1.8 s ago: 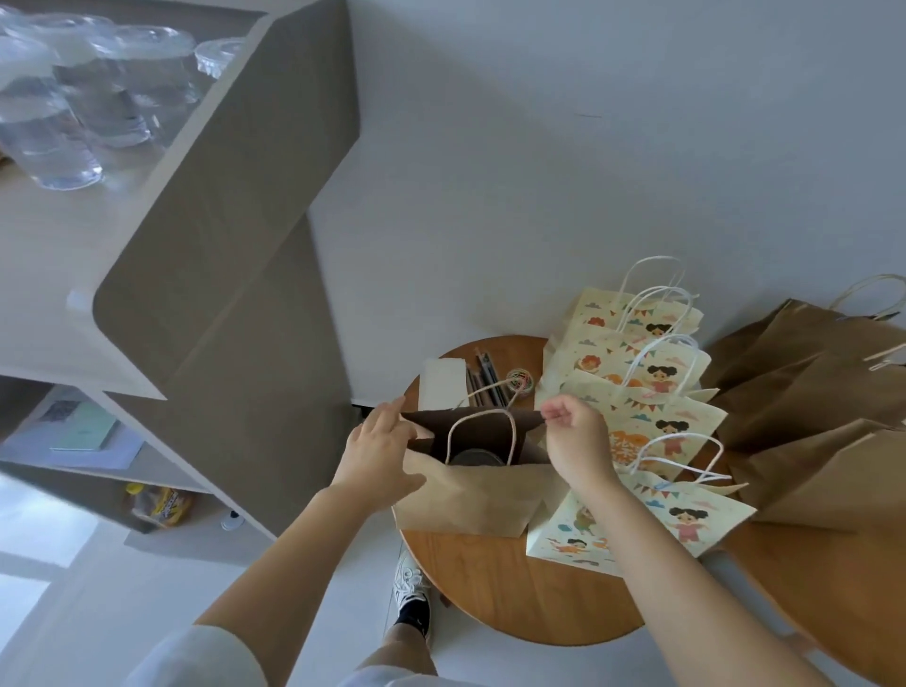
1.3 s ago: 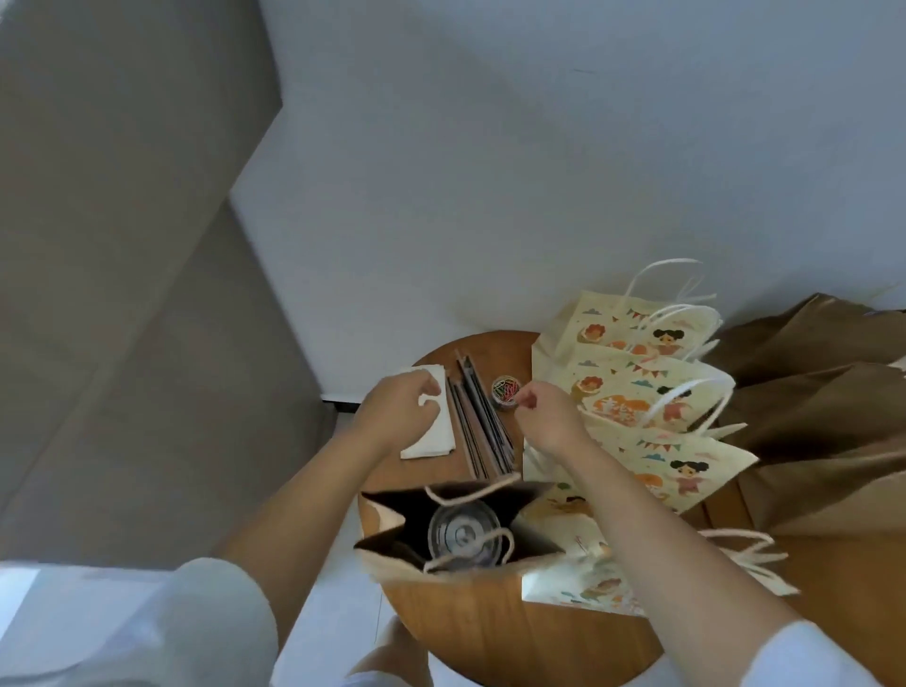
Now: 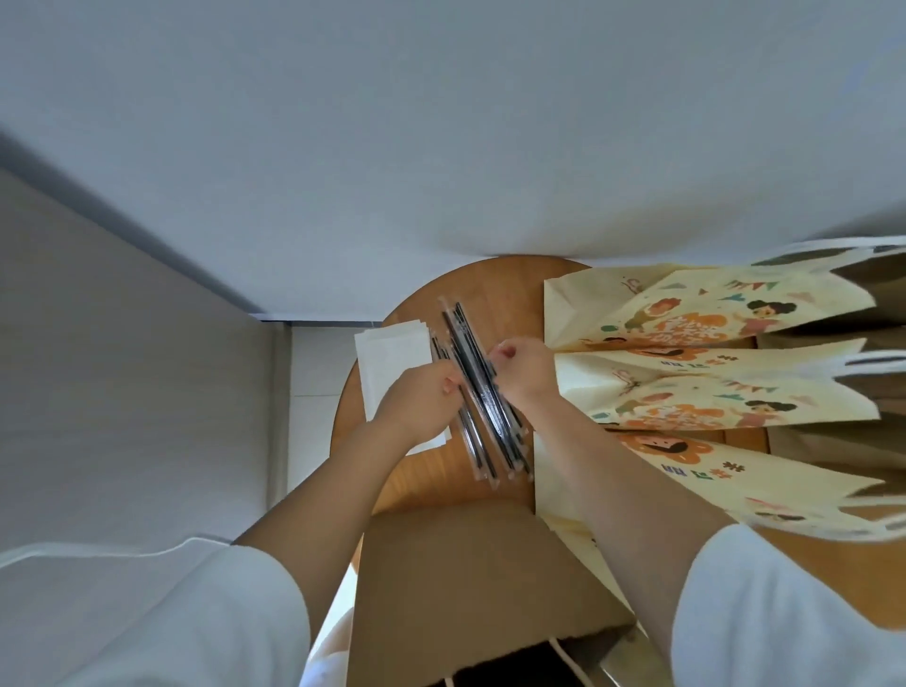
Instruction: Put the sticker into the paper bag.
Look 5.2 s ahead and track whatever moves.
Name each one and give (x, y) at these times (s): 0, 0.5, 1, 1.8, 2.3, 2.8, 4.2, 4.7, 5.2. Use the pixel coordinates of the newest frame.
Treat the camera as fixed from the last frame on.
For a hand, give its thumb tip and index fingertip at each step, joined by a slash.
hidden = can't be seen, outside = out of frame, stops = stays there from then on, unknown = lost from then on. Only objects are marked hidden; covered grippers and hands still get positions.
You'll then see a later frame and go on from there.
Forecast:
brown paper bag: (478, 602) (478, 602) (479, 621) (475, 621) (457, 637) outside outside outside outside
small pink paper clip: (494, 354) (498, 547) outside outside hidden hidden (687, 387) stops
left hand: (456, 381)/(462, 378) (487, 518)/(494, 562) outside/(418, 640) (495, 663)/(481, 678) (482, 683)/outside outside outside outside outside
right hand: (499, 353)/(489, 367) (500, 540)/(496, 561) outside outside/(504, 655) outside/(480, 669) outside outside outside outside

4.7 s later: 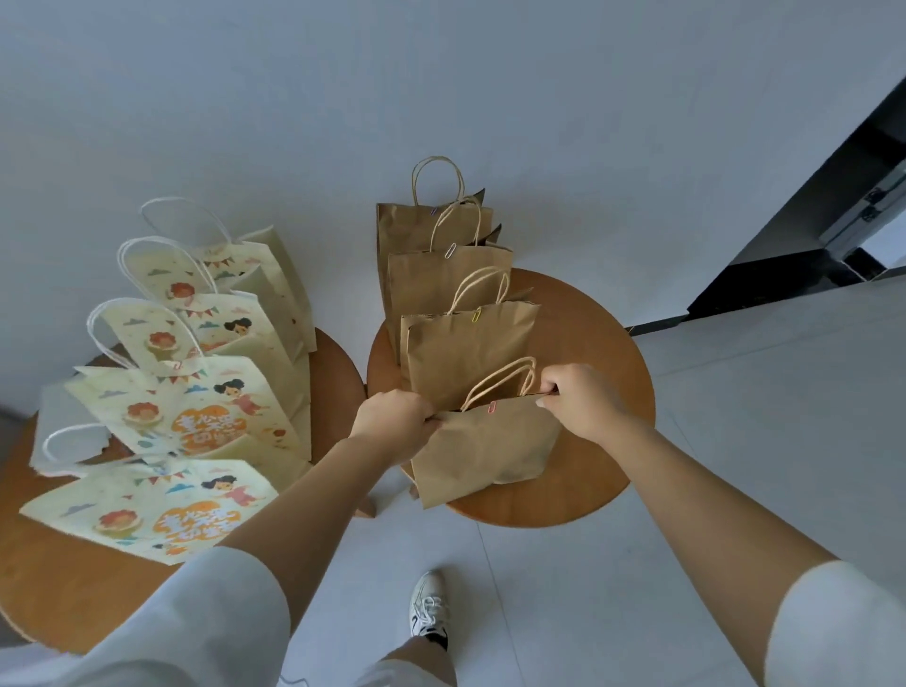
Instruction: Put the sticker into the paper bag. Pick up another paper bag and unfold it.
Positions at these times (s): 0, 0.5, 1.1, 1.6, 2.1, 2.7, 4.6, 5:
brown paper bag: (484, 448) (478, 429) (487, 419) stops
left hand: (438, 405)/(424, 421) (440, 377)/(429, 393) (361, 513)/(369, 481) outside unknown
right hand: (540, 394)/(553, 402) (533, 370)/(536, 371) (471, 500)/(457, 470) outside unknown

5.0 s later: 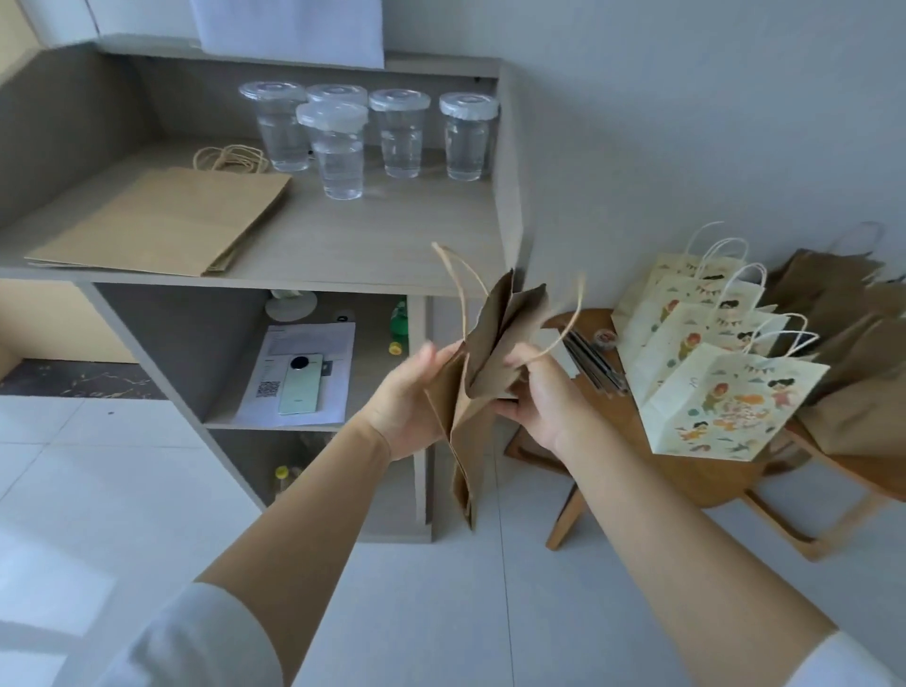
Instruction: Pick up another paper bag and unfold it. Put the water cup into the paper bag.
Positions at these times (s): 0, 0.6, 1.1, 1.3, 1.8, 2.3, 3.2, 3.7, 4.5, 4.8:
brown paper bag: (481, 390) (565, 420) (593, 430) (595, 436) (594, 428) (593, 439) stops
lidded clear water cup: (337, 149) (337, 149) (337, 149) (337, 149) (337, 149) (337, 149) (337, 149) (336, 144) (487, 276) (617, 352)
left hand: (463, 339)/(508, 348) (542, 415)/(541, 417) (585, 399)/(593, 418) (585, 378)/(591, 397) (584, 349)/(580, 357) (604, 321)/(595, 338) (368, 180)/(332, 173) (355, 165)/(327, 150) (521, 322)/(474, 262) (647, 405)/(628, 329)
right hand: (497, 355)/(482, 348) (664, 414)/(661, 416) (702, 411)/(696, 403) (693, 400)/(686, 402) (660, 369)/(657, 373) (663, 310)/(655, 307) (386, 171)/(388, 155) (355, 139)/(349, 112) (495, 290)/(486, 194) (621, 382)/(607, 287)

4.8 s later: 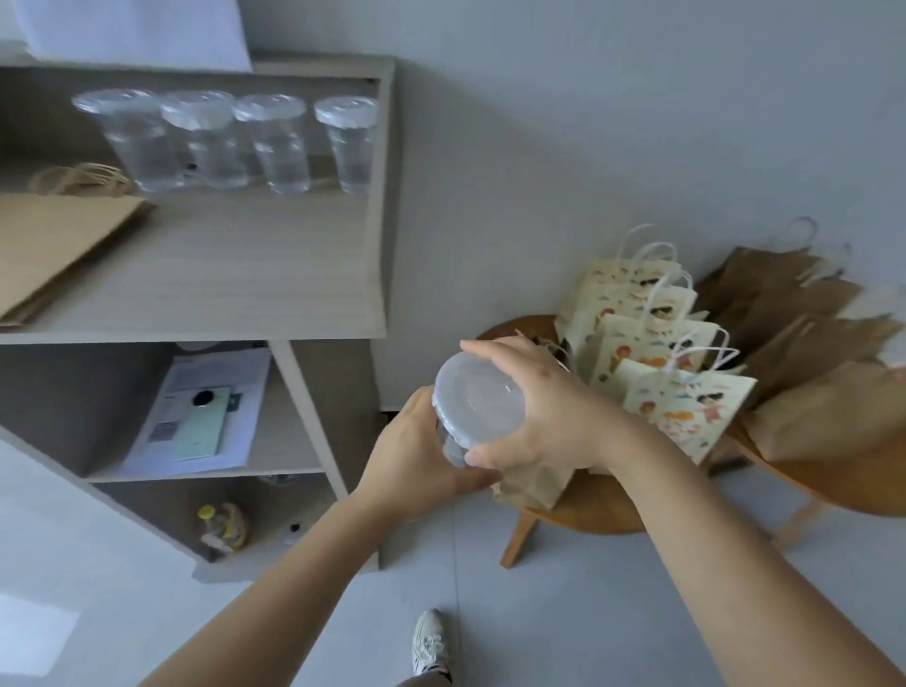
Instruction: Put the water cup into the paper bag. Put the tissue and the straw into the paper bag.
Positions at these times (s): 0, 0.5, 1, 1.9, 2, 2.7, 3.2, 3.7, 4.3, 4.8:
brown paper bag: (535, 479) (535, 479) (510, 422) (523, 413) (524, 412) (548, 408) (541, 411) stops
lidded clear water cup: (477, 407) (603, 356) (625, 304) (571, 348) (567, 363) (532, 418) (549, 405) stops
left hand: (507, 472)/(486, 380) (549, 400)/(562, 404) (562, 407)/(513, 386) (544, 397)/(514, 350) (547, 397)/(517, 347) (549, 386)/(518, 342) (500, 339)/(520, 336) (488, 359)/(488, 365) (485, 367)/(466, 370) (488, 349)/(482, 348)
right hand: (462, 454)/(455, 333) (584, 384)/(603, 304) (612, 328)/(632, 259) (573, 371)/(556, 321) (574, 383)/(544, 333) (539, 417)/(518, 390) (556, 311)/(561, 320) (534, 337)/(538, 328) (522, 375)/(523, 379) (520, 352)/(523, 353)

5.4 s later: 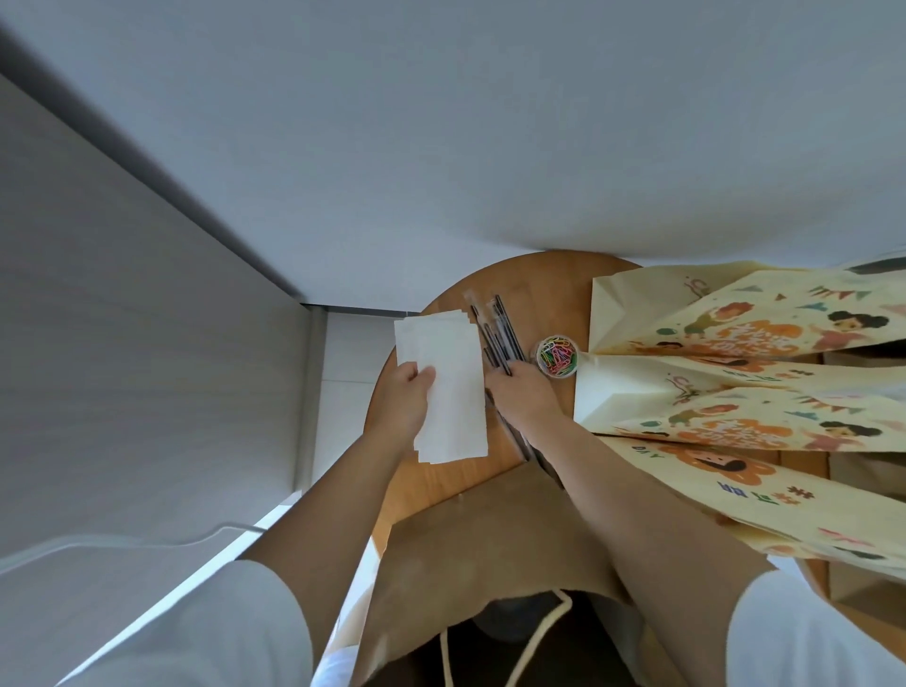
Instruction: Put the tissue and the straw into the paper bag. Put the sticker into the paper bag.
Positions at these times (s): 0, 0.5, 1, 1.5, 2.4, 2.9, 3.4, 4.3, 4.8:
brown paper bag: (495, 581) (495, 581) (495, 581) (495, 581) (511, 578) (508, 598) (503, 554) (498, 568) (498, 568)
white tissue: (444, 387) (438, 382) (477, 367) (587, 476) outside (507, 619) stops
wrapped black straw: (498, 354) (478, 362) (508, 312) (708, 562) outside hidden hidden hidden hidden
left hand: (426, 361)/(435, 365) (405, 366)/(412, 364) (477, 355)/(490, 366) (614, 581)/(649, 562) outside/(429, 669) outside outside/(428, 658) (431, 623)/(438, 618) (499, 396)/(495, 413)
right hand: (494, 377)/(492, 390) (469, 384)/(474, 407) (475, 320)/(477, 303) (635, 572)/(651, 565) outside outside outside/(623, 616) (641, 583)/(637, 604) (570, 384)/(563, 398)

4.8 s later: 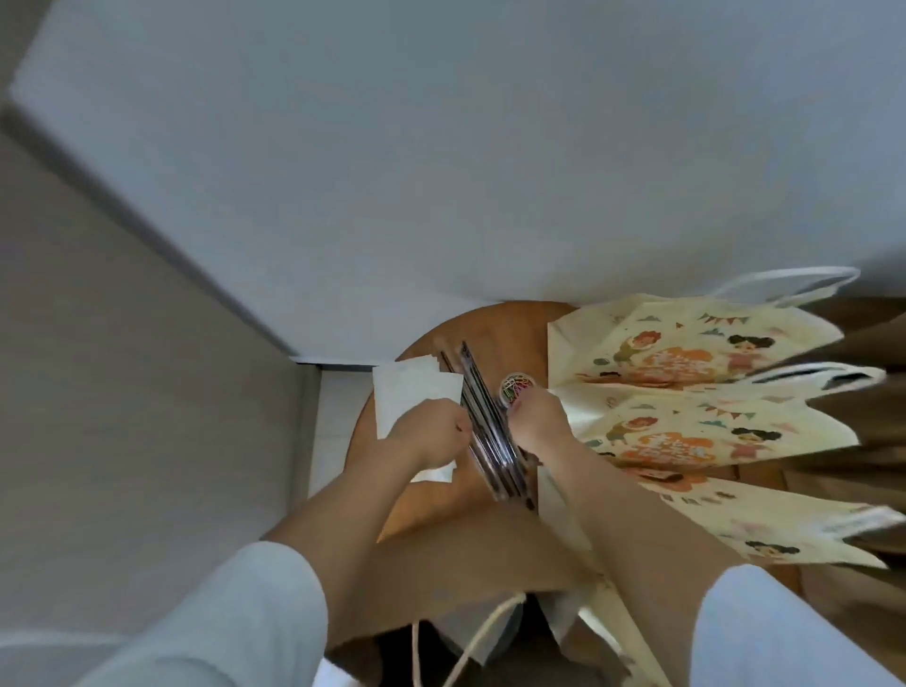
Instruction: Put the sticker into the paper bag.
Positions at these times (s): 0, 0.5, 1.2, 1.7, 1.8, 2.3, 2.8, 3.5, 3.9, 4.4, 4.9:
brown paper bag: (467, 595) (467, 595) (467, 595) (467, 595) (467, 595) (480, 652) (469, 631) (471, 615) (469, 615) (453, 608) (455, 637)
small colored paper clip: hidden hidden (518, 389) (483, 410) (486, 454) outside (497, 684) (477, 655) (471, 658) hidden hidden
left hand: (459, 424)/(458, 441) (465, 407)/(467, 424) (464, 417)/(463, 436) (442, 457)/(454, 461) (409, 503)/(430, 491) outside/(440, 632) (463, 641)/(467, 630) (464, 620)/(467, 590) (463, 618)/(462, 594) (462, 627)/(465, 613) outside
right hand: (524, 413)/(518, 426) (527, 392)/(526, 394) (536, 394)/(526, 389) (492, 418)/(476, 405) (493, 466)/(478, 446) outside outside/(493, 673) (497, 651)/(461, 628) (494, 655)/(456, 622) (499, 686)/(473, 629) outside/(520, 636)

